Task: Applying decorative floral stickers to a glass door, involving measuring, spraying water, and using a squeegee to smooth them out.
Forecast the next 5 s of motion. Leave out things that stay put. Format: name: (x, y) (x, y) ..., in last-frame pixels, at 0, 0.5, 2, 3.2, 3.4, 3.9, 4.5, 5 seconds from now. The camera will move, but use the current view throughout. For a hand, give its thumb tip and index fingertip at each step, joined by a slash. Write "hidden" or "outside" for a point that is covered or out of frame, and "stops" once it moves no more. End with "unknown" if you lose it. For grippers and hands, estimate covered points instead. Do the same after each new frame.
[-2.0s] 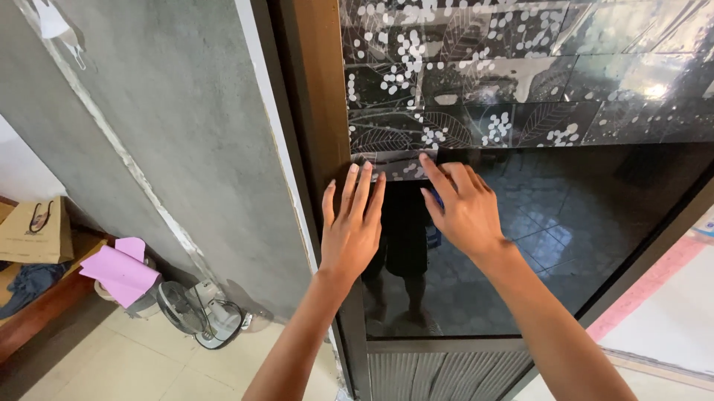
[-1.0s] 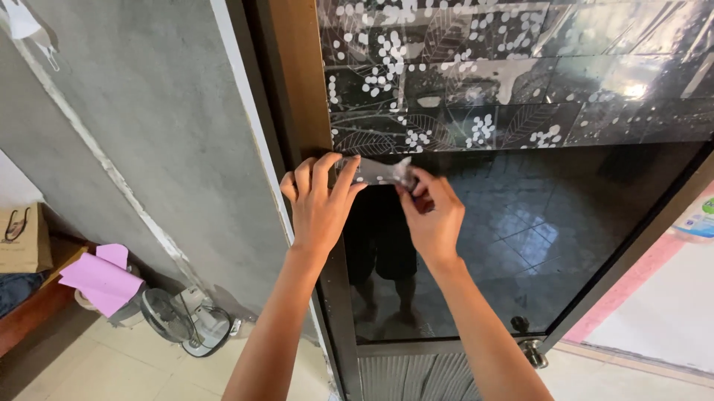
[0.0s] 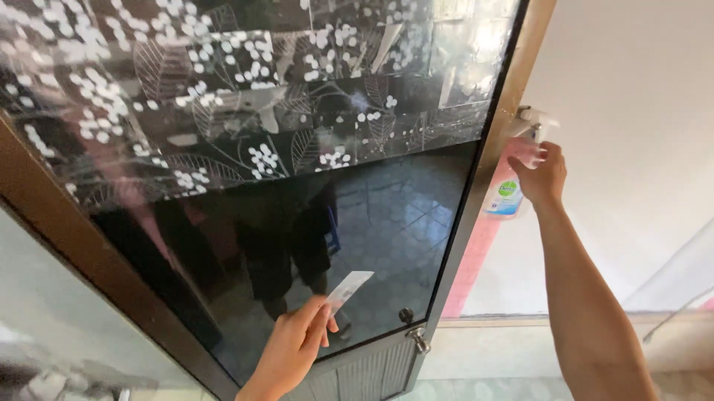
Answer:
floral sticker strip: (347, 291) (324, 304) outside (251, 285) (231, 264) (192, 247) (161, 221) (173, 222)
clear spray bottle: (513, 178) (552, 182) (328, 334) (459, 229) (479, 213) stops
left hand: (329, 314)/(339, 313) (311, 331)/(327, 325) outside (222, 300)/(221, 297) (198, 272)/(198, 276) (156, 244)/(156, 252) (103, 213)/(104, 235) (157, 269)/(155, 229)
right hand: (514, 158)/(545, 146) (547, 140)/(565, 119) (335, 275)/(339, 273) unknown

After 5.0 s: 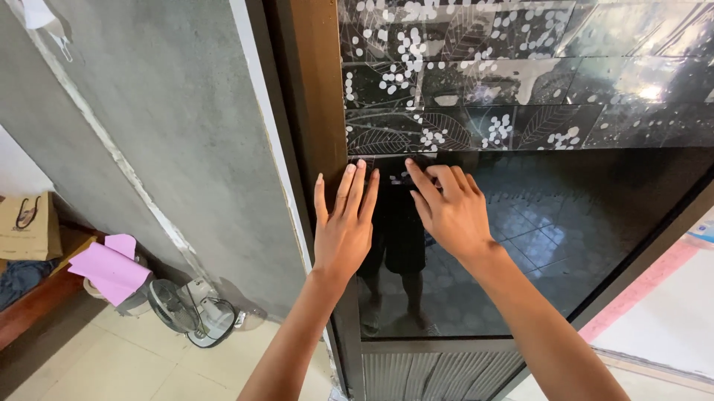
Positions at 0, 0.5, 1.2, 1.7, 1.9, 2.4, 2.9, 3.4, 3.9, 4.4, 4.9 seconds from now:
left hand: (361, 208)/(379, 172) (359, 212)/(373, 169) (360, 213)/(373, 168) (361, 213)/(373, 168) (361, 212)/(373, 167) (361, 212)/(373, 167) (360, 210)/(369, 167) (345, 222)/(355, 183) (347, 226)/(361, 183) stops
right hand: (418, 187)/(410, 169) (417, 190)/(410, 169) (417, 191)/(409, 169) (416, 191)/(409, 169) (417, 191)/(409, 168) (417, 192)/(409, 169) (422, 195)/(417, 169) (431, 203)/(428, 178) stops

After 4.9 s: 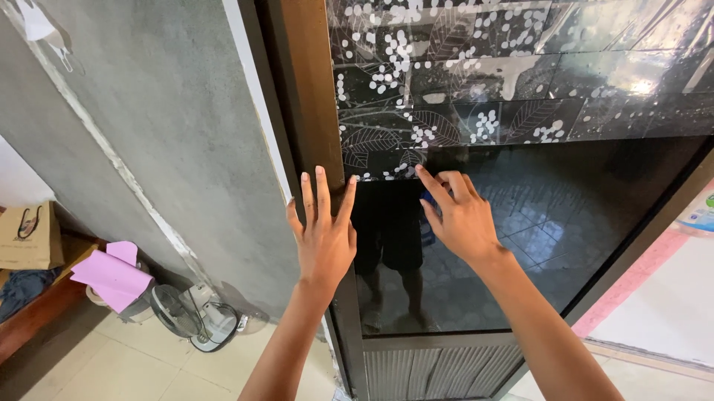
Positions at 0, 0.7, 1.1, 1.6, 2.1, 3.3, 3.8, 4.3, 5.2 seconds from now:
left hand: (343, 221)/(356, 179) (348, 234)/(352, 192) (376, 274)/(370, 236) outside/(384, 392) outside unknown
right hand: (425, 198)/(418, 174) (430, 231)/(425, 206) (459, 264)/(453, 246) (486, 367)/(472, 359) outside unknown

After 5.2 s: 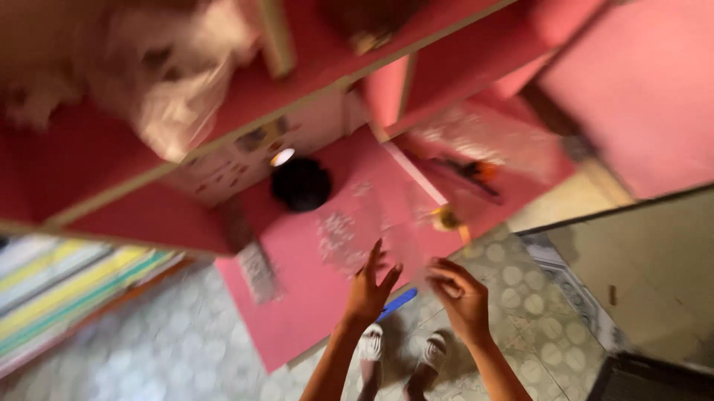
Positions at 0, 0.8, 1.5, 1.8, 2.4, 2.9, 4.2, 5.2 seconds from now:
floral sticker strip: (408, 254) outside hidden hidden hidden hidden hidden hidden
left hand: (395, 266)/(379, 239) outside unknown
right hand: (430, 282)/(429, 269) outside unknown

